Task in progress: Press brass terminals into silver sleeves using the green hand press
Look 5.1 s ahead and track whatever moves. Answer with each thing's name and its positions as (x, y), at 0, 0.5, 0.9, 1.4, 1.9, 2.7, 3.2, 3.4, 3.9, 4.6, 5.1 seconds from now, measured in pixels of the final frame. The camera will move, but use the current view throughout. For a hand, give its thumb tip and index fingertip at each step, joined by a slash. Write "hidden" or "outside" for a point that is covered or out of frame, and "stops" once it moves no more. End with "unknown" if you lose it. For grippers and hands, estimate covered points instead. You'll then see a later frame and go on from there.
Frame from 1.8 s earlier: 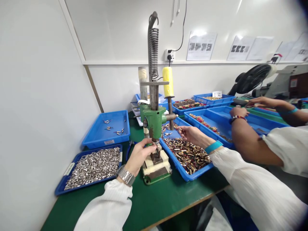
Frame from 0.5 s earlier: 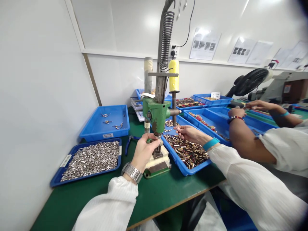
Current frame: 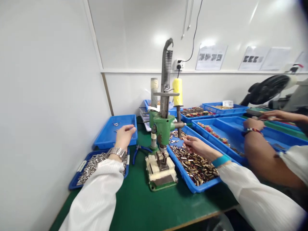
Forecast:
brass terminal: (183, 139) (162, 149) (162, 151) (160, 150) (161, 151) (161, 151) (161, 149) (162, 150) (162, 151) (152, 136) hidden
left hand: (137, 131)/(136, 129) (116, 158)/(116, 161) (117, 153)/(115, 157) (159, 146)/(158, 148) (160, 148)/(160, 149) (161, 153)/(162, 152) (160, 152)/(163, 152) (161, 152)/(164, 152) (161, 152)/(163, 154) (150, 135)/(151, 136) (120, 153)/(120, 150)
right hand: (181, 139)/(183, 139) (167, 152)/(166, 153) (165, 152)/(163, 153) (161, 154)/(161, 154) (162, 160)/(161, 153) (180, 135)/(176, 137) (170, 70)/(170, 79) (167, 69)/(169, 80) (192, 61)/(182, 67) (189, 99)/(184, 108) (182, 159)/(180, 150)

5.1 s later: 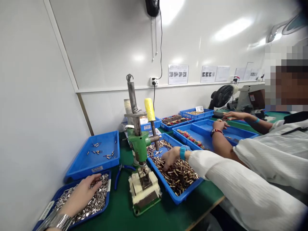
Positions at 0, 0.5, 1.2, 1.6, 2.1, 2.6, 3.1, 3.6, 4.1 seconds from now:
brass terminal: hidden hidden (161, 143) (162, 159) (142, 167) (140, 166) (141, 166) (141, 166) (145, 170)
left hand: (101, 179)/(102, 175) (98, 182)/(98, 188) (105, 171)/(104, 175) (134, 164)/(136, 163) (130, 165)/(135, 163) (141, 165)/(142, 163) (141, 166)/(142, 162) (141, 163)/(142, 167) (144, 167)/(144, 168)

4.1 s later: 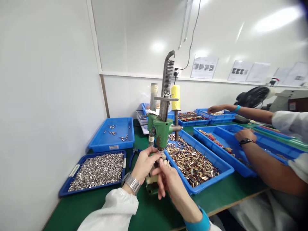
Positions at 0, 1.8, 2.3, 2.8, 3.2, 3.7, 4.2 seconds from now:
brass terminal: hidden hidden hidden hidden (183, 143) (160, 153) (160, 155)
left hand: (163, 153)/(162, 154) (162, 154)/(161, 153) (119, 143)/(119, 144) (113, 159)/(114, 163) (117, 151)/(116, 154) (160, 148)/(159, 150) (161, 150)/(160, 152)
right hand: (161, 161)/(152, 177) (192, 98)/(179, 109) (177, 163)/(176, 155) (171, 135)/(174, 139) (184, 146)/(182, 149) (162, 155)/(161, 157) (160, 166)/(159, 158)

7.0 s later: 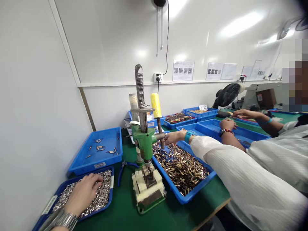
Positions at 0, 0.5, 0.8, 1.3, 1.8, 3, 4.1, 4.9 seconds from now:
brass terminal: hidden (165, 146) (166, 146) (145, 166) (147, 167) (149, 167) (129, 147) hidden
left hand: (100, 180)/(102, 182) (101, 174)/(100, 175) (124, 160)/(125, 159) (140, 162)/(143, 164) (146, 163)/(149, 166) (147, 168)/(148, 168) (128, 150)/(130, 149) (96, 182)/(99, 185)
right hand: (160, 137)/(164, 136) (165, 146)/(167, 152) (167, 148)/(168, 152) (146, 172)/(149, 169) (148, 174)/(149, 169) (160, 94)/(158, 91) unknown

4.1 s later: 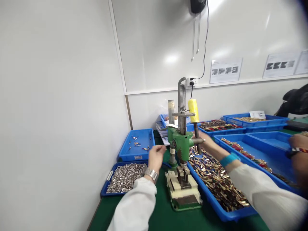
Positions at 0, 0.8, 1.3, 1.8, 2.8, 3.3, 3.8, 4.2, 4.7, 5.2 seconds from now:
press lever with yellow handle: (194, 116) (194, 116) (194, 116) (194, 116) (194, 116) (194, 116) (193, 116) (203, 117) (194, 116) (194, 116)
brass terminal: hidden hidden hidden (185, 166) (183, 164) (186, 164) (184, 165) (183, 165) (164, 144) hidden
left hand: (165, 149)/(165, 148) (138, 170)/(140, 173) (140, 164)/(141, 168) (178, 160)/(176, 160) (186, 165)/(182, 162) (185, 168)/(182, 166) (184, 168)/(186, 169) (183, 167)/(184, 171) (165, 144)/(164, 145) (147, 169)/(147, 166)

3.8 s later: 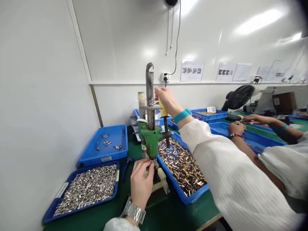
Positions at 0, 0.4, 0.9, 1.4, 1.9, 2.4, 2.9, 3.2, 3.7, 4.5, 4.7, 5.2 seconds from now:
press lever with yellow handle: (164, 110) (171, 111) (165, 110) (165, 110) (165, 110) (165, 110) (165, 110) (165, 110) (165, 110) (165, 110) (165, 110) (168, 110)
brass terminal: (153, 161) (152, 161) (134, 141) hidden hidden hidden hidden hidden hidden hidden hidden hidden
brass terminal: hidden hidden hidden hidden (171, 143) (165, 163) (152, 162) stops
left hand: (153, 164)/(155, 165) (152, 164)/(153, 167) (135, 141)/(135, 142) (116, 171)/(116, 167) (113, 169)/(111, 173) (127, 159)/(129, 161) (151, 158)/(154, 164) (150, 159)/(154, 163) (153, 161)/(155, 163) (153, 164)/(153, 164) stops
right hand: (156, 87)/(158, 90) (176, 80)/(170, 89) (163, 114)/(162, 123) (167, 157)/(171, 155) (172, 142)/(172, 146) (166, 162)/(165, 163) (153, 165)/(154, 165) (154, 174)/(155, 165) (157, 178)/(154, 165) (173, 106)/(169, 114) (169, 82)/(167, 90) (173, 82)/(170, 84)

